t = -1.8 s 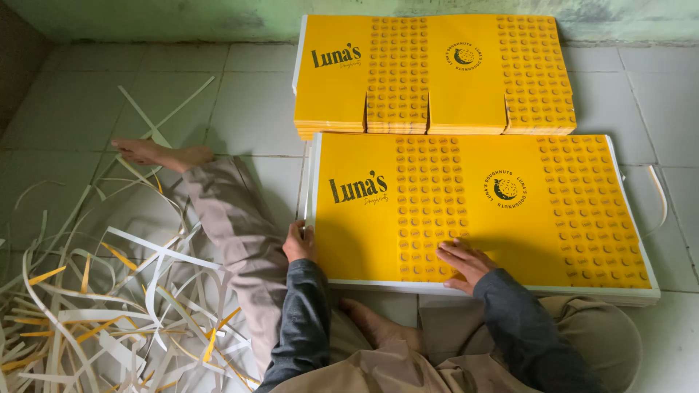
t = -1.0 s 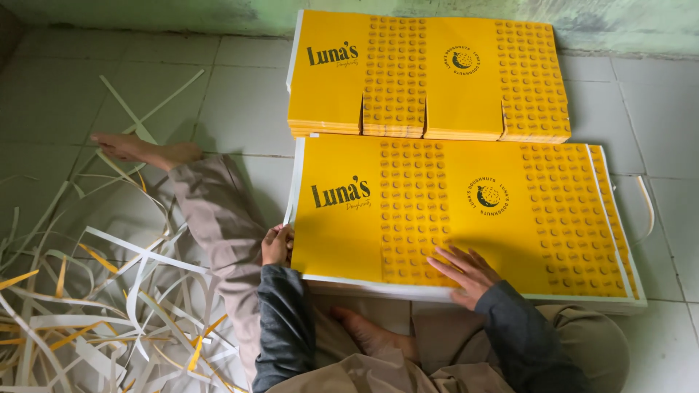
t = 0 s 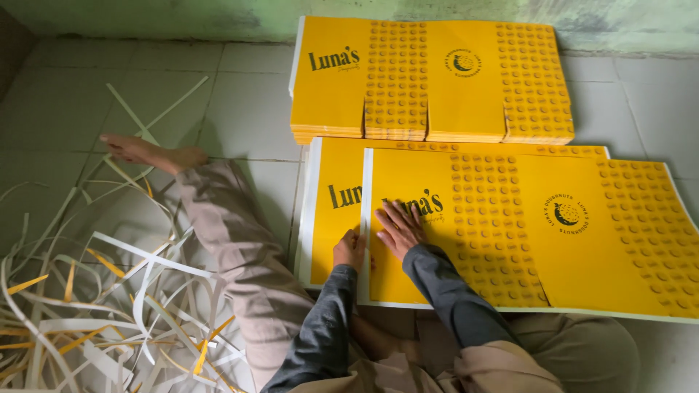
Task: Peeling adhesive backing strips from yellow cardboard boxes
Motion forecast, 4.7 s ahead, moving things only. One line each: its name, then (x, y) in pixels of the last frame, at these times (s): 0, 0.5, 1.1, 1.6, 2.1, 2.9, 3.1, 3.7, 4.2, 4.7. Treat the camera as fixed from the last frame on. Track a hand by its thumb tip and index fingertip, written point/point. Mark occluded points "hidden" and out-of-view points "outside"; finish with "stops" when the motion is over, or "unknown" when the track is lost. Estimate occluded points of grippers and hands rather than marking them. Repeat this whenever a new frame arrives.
yellow printed cardboard box sheet: (526, 229) (516, 224) (508, 219) (496, 224) (479, 222) (464, 213) (464, 211) (447, 213) (439, 212) (433, 212)
long white paper strip: (364, 240) (357, 233) (360, 239) (330, 259) (316, 277) (357, 268) (362, 268) (348, 259) (415, 232) (437, 257)
left hand: (365, 235)/(360, 239) (355, 249)/(352, 246) (368, 274)/(356, 270) (335, 271)/(331, 271) (308, 256)/(307, 262) (362, 259)/(375, 268) (361, 257)/(375, 267) (320, 248)/(333, 252) (403, 262)/(402, 249) (503, 291)/(507, 257)
right hand: (378, 232)/(373, 211) (368, 195)/(367, 178) (365, 190)/(363, 168) (364, 295)/(358, 276) (396, 281)/(394, 272) (422, 285)/(427, 269) (418, 278)/(421, 270) (487, 272)/(510, 240) (505, 272)/(513, 245) (554, 256)/(551, 263)

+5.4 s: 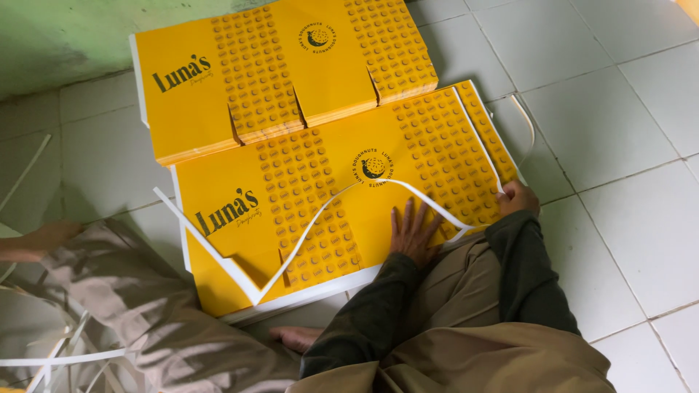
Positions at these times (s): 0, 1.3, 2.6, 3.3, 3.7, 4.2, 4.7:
long white paper strip: (355, 186) (356, 254) (352, 253) (355, 255) (353, 253) (360, 223) (189, 266)
left hand: (440, 246)/(446, 212) (446, 249)/(447, 217) (446, 244)/(444, 212) (448, 245)/(446, 211) (450, 242)/(448, 208) (430, 208)/(423, 228) (198, 282)/(194, 275)
right hand: (497, 193)/(503, 192) (492, 178)/(494, 174) (488, 141)/(492, 122) (464, 126)/(459, 103) (467, 107)/(482, 95) (431, 207)/(416, 201) (463, 201)/(462, 188)

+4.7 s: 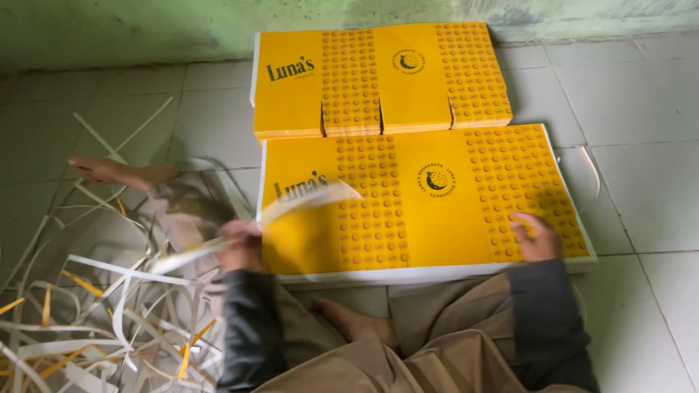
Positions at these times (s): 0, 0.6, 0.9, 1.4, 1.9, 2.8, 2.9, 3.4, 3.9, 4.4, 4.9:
yellow printed cardboard box sheet: (410, 200) (410, 199) (415, 203) (406, 209) (404, 151) (377, 74) (375, 74) (375, 73) (376, 71) (378, 80) (378, 80)
yellow printed cardboard box sheet: hidden hidden hidden hidden (432, 238) (432, 238) (432, 238) (432, 238) (432, 238) (432, 238) (443, 207)
long white paper strip: (251, 226) (224, 205) stops
left hand: (261, 238)/(259, 231) (287, 242)/(273, 232) (280, 246)/(263, 238) (263, 260)/(249, 243) (254, 220)/(244, 208) (256, 131)/(251, 124) (256, 131)/(250, 124) (263, 130)/(246, 123) (268, 131)/(255, 122) (283, 181)/(261, 165) (302, 249)/(285, 230)
right hand: (511, 222)/(512, 211) (540, 235)/(569, 231) (552, 237)/(578, 239) (559, 241)/(569, 244) (561, 194)/(572, 194) (496, 109)/(511, 101) (495, 109)/(506, 106) (499, 110)/(509, 107) (497, 109)/(508, 104) (482, 143)/(486, 134) (352, 279)/(346, 247)

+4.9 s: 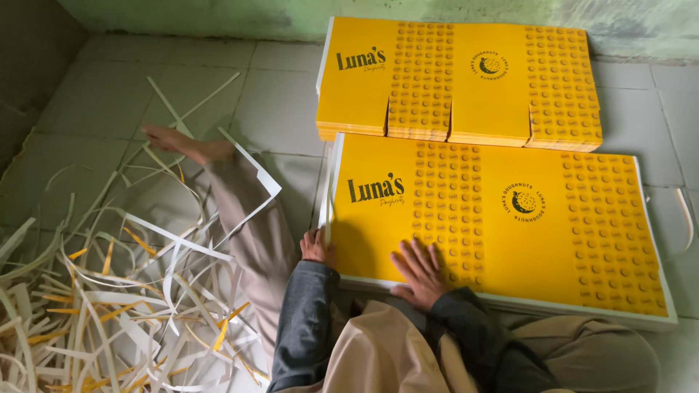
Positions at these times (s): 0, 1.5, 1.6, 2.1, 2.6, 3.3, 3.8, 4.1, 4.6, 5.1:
yellow printed cardboard box sheet: (489, 222) (539, 235) (541, 231) (536, 232) (533, 228) (491, 216) (486, 213) (461, 211) (449, 214) (438, 214)
long white paper strip: hidden (363, 255) (359, 258) (360, 253) (361, 249) (335, 301) (386, 279) (377, 273) (392, 285) (435, 279)
left hand: (339, 243)/(324, 221) (363, 236)/(359, 240) (349, 235)/(345, 239) (359, 248)/(356, 247) (373, 261)/(366, 254) (333, 277)/(340, 273) (410, 272)/(418, 290) (383, 261)/(392, 285) (375, 277)/(382, 285) (469, 285)/(465, 263)
right hand: (390, 289)/(390, 255) (376, 227)/(377, 205) (375, 226)/(377, 202) (377, 170)/(378, 154) (381, 214)/(378, 191) (395, 240)/(401, 213) (425, 286)/(429, 263) (420, 274)/(415, 249) (471, 269)/(472, 253) (528, 277)/(534, 272)

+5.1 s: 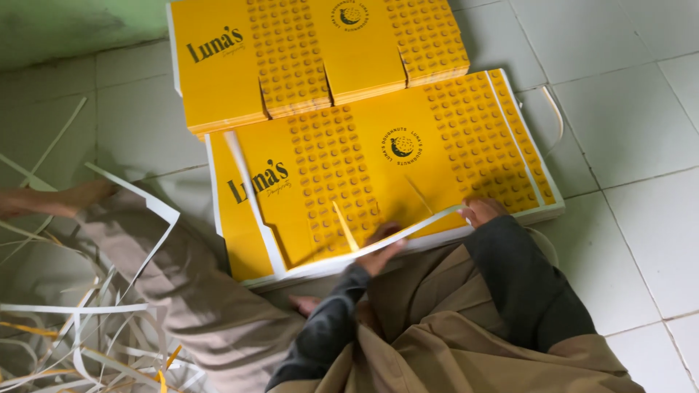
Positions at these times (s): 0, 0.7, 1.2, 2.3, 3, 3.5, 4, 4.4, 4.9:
yellow printed cardboard box sheet: (374, 175) (369, 174) (357, 178) (360, 181) (365, 173) (365, 169) (366, 169) (373, 178) (373, 178)
long white paper strip: (377, 246) (381, 172) (385, 202) (393, 170) (417, 158) (389, 120) (395, 121) (377, 81) (127, 255)
left hand: (404, 243)/(396, 223) (424, 182)/(439, 184) (464, 221)/(467, 196) (467, 216)/(468, 188) (468, 212)/(468, 184) (469, 209)/(467, 181) (470, 209)/(469, 180) (422, 175)/(407, 166) (109, 303)/(114, 295)
right hand: (458, 211)/(462, 205) (478, 191)/(485, 195) (515, 194)/(524, 182) (509, 144)/(523, 135) (518, 120)/(527, 123) (485, 95)/(483, 81) (490, 97)/(498, 87) (424, 191)/(422, 169) (496, 198)/(509, 183)

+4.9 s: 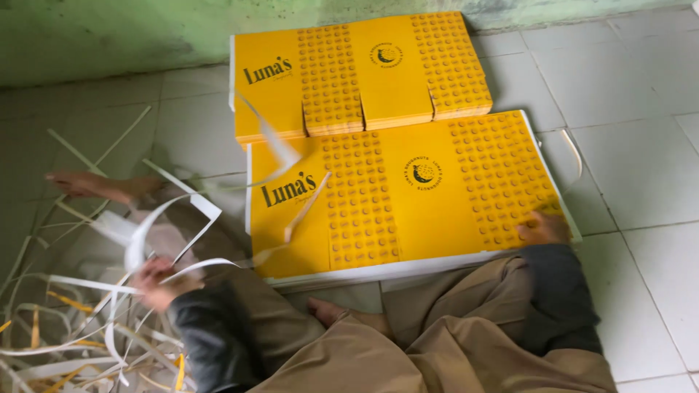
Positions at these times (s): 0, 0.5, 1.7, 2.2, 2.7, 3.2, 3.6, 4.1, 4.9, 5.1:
yellow printed cardboard box sheet: (395, 193) (395, 193) (380, 118) (365, 65) (364, 66) (365, 76) stops
yellow printed cardboard box sheet: hidden hidden (426, 223) (426, 223) (426, 223) (426, 223) (431, 198) (429, 195) (466, 190) (471, 198)
long white paper strip: (164, 240) (176, 255) (180, 266) stops
long white paper strip: hidden hidden hidden hidden hidden hidden hidden (273, 233) (293, 239) (307, 233)
left hand: (146, 276)/(151, 270) (214, 273)/(184, 260) (244, 190)/(235, 178) (246, 135)/(239, 125) (255, 129)/(240, 120) (285, 185)/(259, 168) (292, 249)/(272, 228) (279, 246)/(273, 244) (285, 246)/(285, 252) (308, 255)/(306, 255)
right hand: (512, 227)/(526, 215) (525, 227)/(554, 214) (531, 143)/(535, 138) (491, 100)/(500, 89) (480, 96)/(491, 84) (451, 143)/(457, 128) (358, 285)/(348, 247) (388, 270)/(376, 272) (317, 228)/(311, 207) (314, 202)/(312, 181)

